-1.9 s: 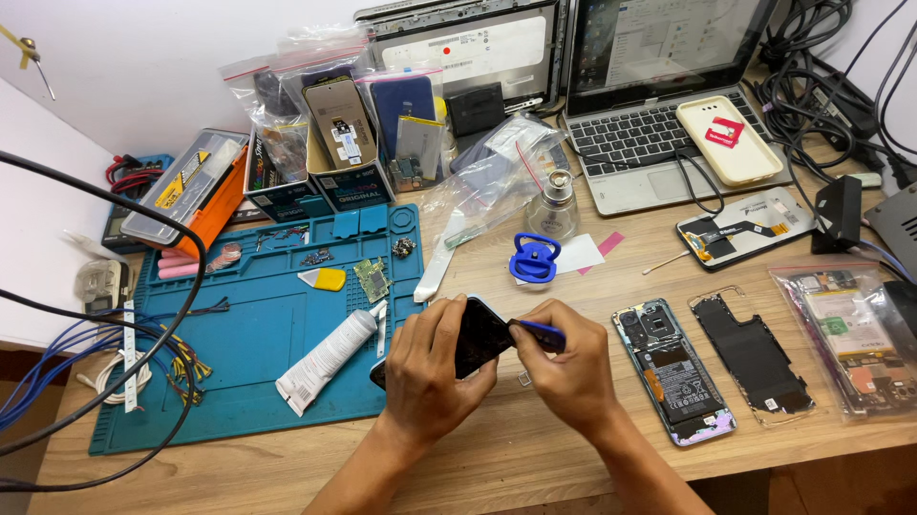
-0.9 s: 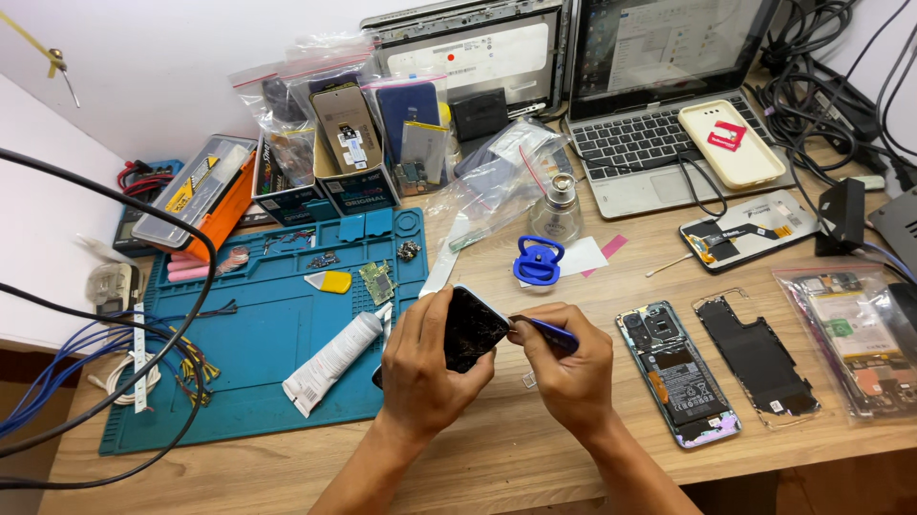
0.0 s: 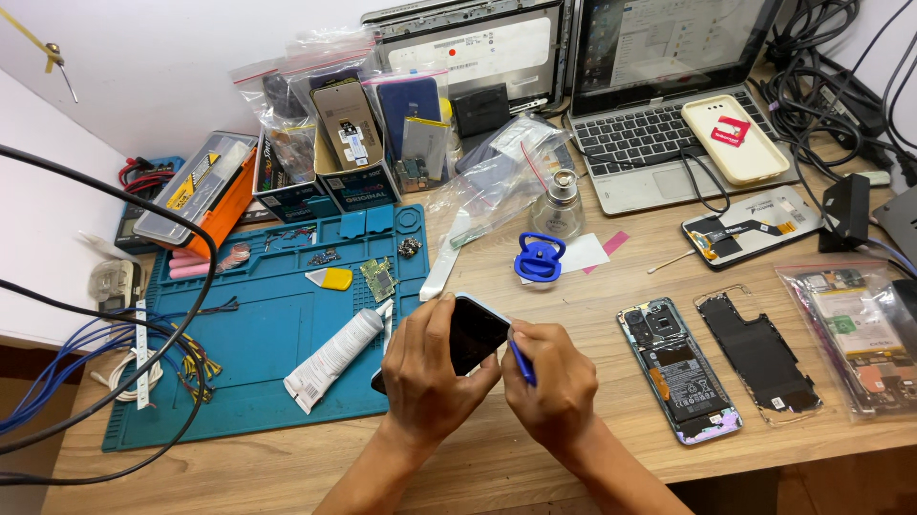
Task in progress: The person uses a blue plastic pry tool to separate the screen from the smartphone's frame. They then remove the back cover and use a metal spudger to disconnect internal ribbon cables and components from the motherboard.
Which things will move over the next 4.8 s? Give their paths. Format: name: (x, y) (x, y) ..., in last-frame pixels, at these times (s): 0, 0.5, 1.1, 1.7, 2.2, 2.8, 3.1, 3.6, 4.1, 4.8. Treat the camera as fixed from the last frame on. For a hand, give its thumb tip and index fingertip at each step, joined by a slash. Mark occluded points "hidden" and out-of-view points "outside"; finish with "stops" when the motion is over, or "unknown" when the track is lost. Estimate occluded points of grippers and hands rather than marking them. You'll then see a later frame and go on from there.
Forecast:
light blue smartphone with cracked screen: (451, 343) (447, 343) (449, 344) (444, 347) (445, 345) (452, 338) (460, 361) (484, 376) (488, 377) (490, 385)
blue pry tool: (521, 360) (537, 333) (542, 327) (514, 349) (542, 322) (546, 327) (545, 330) (544, 329) (546, 329) (549, 324)
left hand: (484, 349)/(451, 306) (475, 345)/(447, 304) (479, 351)/(449, 302) (469, 345)/(452, 311) (476, 353)/(449, 302) (484, 352)/(438, 297) (503, 354)/(443, 313) (515, 355)/(461, 314) (517, 355)/(477, 312) (509, 348)/(478, 324)
right hand: (513, 351)/(520, 349) (510, 331)/(516, 335) (513, 331)/(526, 338) (507, 340)/(511, 343) (510, 330)/(525, 339) (514, 329)/(516, 330) (515, 330)/(522, 332) (514, 326)/(524, 334) (518, 325)/(525, 329) (516, 321)/(529, 336)

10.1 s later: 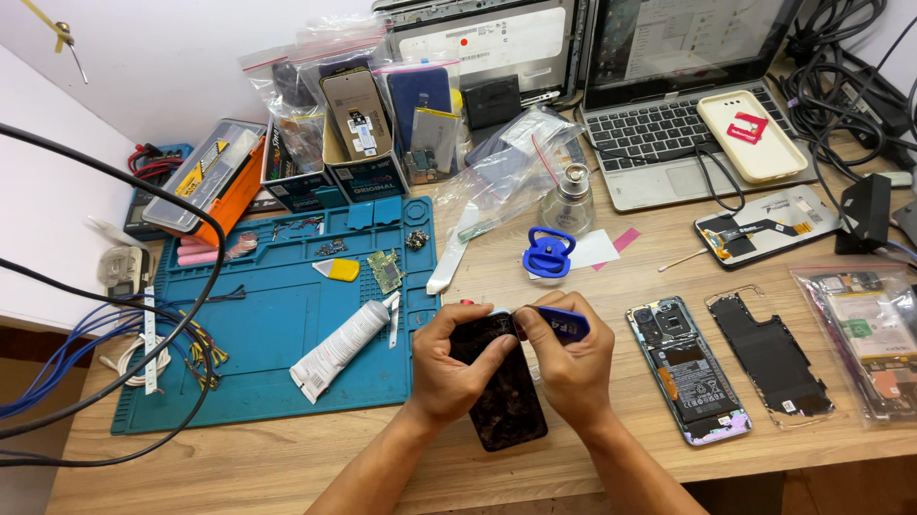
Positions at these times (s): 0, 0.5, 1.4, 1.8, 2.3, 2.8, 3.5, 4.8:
light blue smartphone with cracked screen: (499, 382) (499, 379) (488, 381) (495, 390) (457, 400) (456, 384) (471, 372) (481, 337)
blue pry tool: (560, 323) (536, 353) (555, 327) (531, 357) (527, 320) (516, 347) stops
left hand: (512, 346)/(491, 320) (513, 349)/(497, 326) (510, 355)/(491, 326) (521, 370)/(510, 338) (458, 337)/(466, 312) (448, 321)/(449, 303) (481, 326)/(464, 302) (508, 360)/(478, 287)
right hand: (524, 319)/(537, 333) (517, 336)/(526, 342) (524, 325)/(530, 333) (514, 347)/(521, 344) (524, 342)/(545, 303) (498, 363)/(475, 356) (493, 330)/(477, 310) (524, 308)/(515, 282)

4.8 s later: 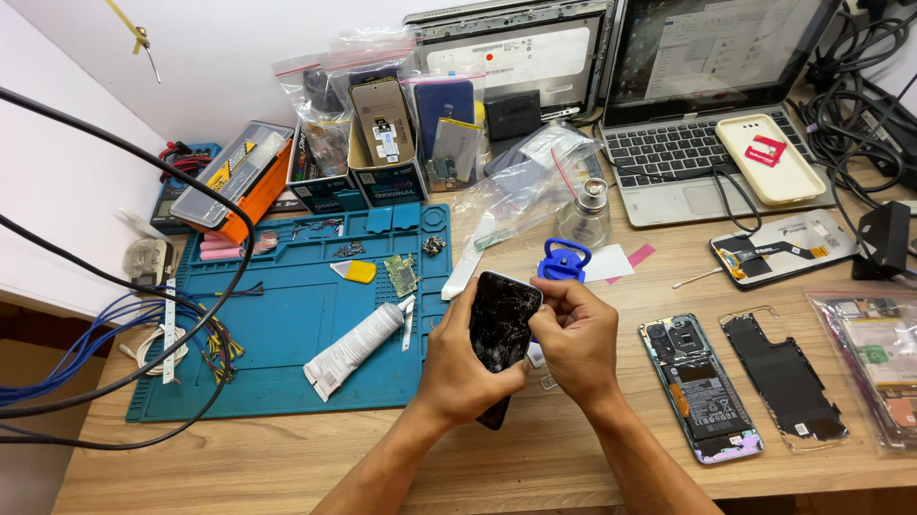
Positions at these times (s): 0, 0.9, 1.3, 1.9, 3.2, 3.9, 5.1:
left hand: (525, 367)/(497, 294) (525, 372)/(484, 283) (523, 374)/(486, 285) (507, 377)/(493, 277) (491, 390)/(517, 309) (479, 369)/(528, 312) (509, 349)/(498, 296)
right hand: (540, 317)/(532, 291) (556, 310)/(541, 298) (559, 315)/(543, 302) (553, 327)/(542, 312) (545, 324)/(530, 320) (550, 319)/(536, 312) (486, 388)/(510, 269)

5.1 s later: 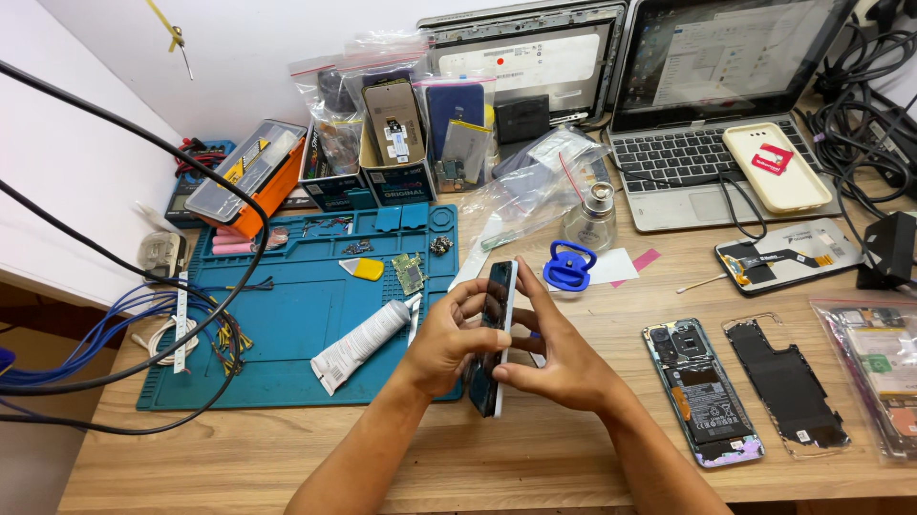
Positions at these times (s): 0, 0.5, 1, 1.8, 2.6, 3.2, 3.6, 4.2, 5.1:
light blue smartphone with cracked screen: (494, 338) (500, 343) (480, 342) (475, 354) (481, 349) (506, 380) (506, 387) (509, 386) (490, 362)
left hand: (513, 348)/(504, 296) (520, 354)/(507, 299) (462, 342)/(513, 300) (443, 344)/(519, 301) (451, 337)/(525, 302) (504, 370)/(555, 346) (505, 378)/(558, 356) (503, 375)/(559, 353) (486, 315)/(559, 346)
right hand: (490, 385)/(517, 269) (511, 382)/(523, 263) (531, 332)/(527, 278) (536, 338)/(525, 291) (539, 328)/(529, 290) (541, 324)/(534, 305) (546, 337)/(542, 325) (548, 326)/(540, 324) (546, 331)/(536, 319)

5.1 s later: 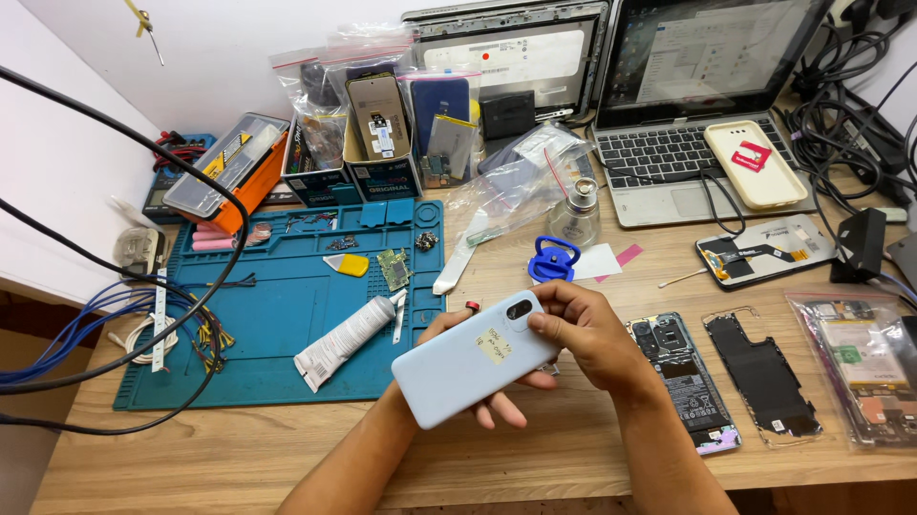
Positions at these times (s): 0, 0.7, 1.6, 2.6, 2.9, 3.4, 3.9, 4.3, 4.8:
light blue smartphone with cracked screen: (476, 358) (462, 314) (460, 318) (458, 350) (498, 359) (520, 325) (510, 329) (513, 335) (501, 338)
left hand: (472, 311)/(544, 341) (499, 371)/(472, 285) (487, 374)/(476, 292) (498, 380)/(458, 304) (495, 358)/(505, 348) (519, 388)/(517, 328) (511, 411)/(520, 345) (509, 419)/(517, 341) (510, 408)/(504, 328)
right hand: (532, 326)/(522, 314) (542, 326)/(542, 278) (507, 377)/(516, 324) (547, 307)/(526, 282) (534, 349)/(502, 289) (510, 354)/(540, 258) (496, 373)/(535, 259) (496, 378)/(537, 254) (536, 382)/(526, 282)

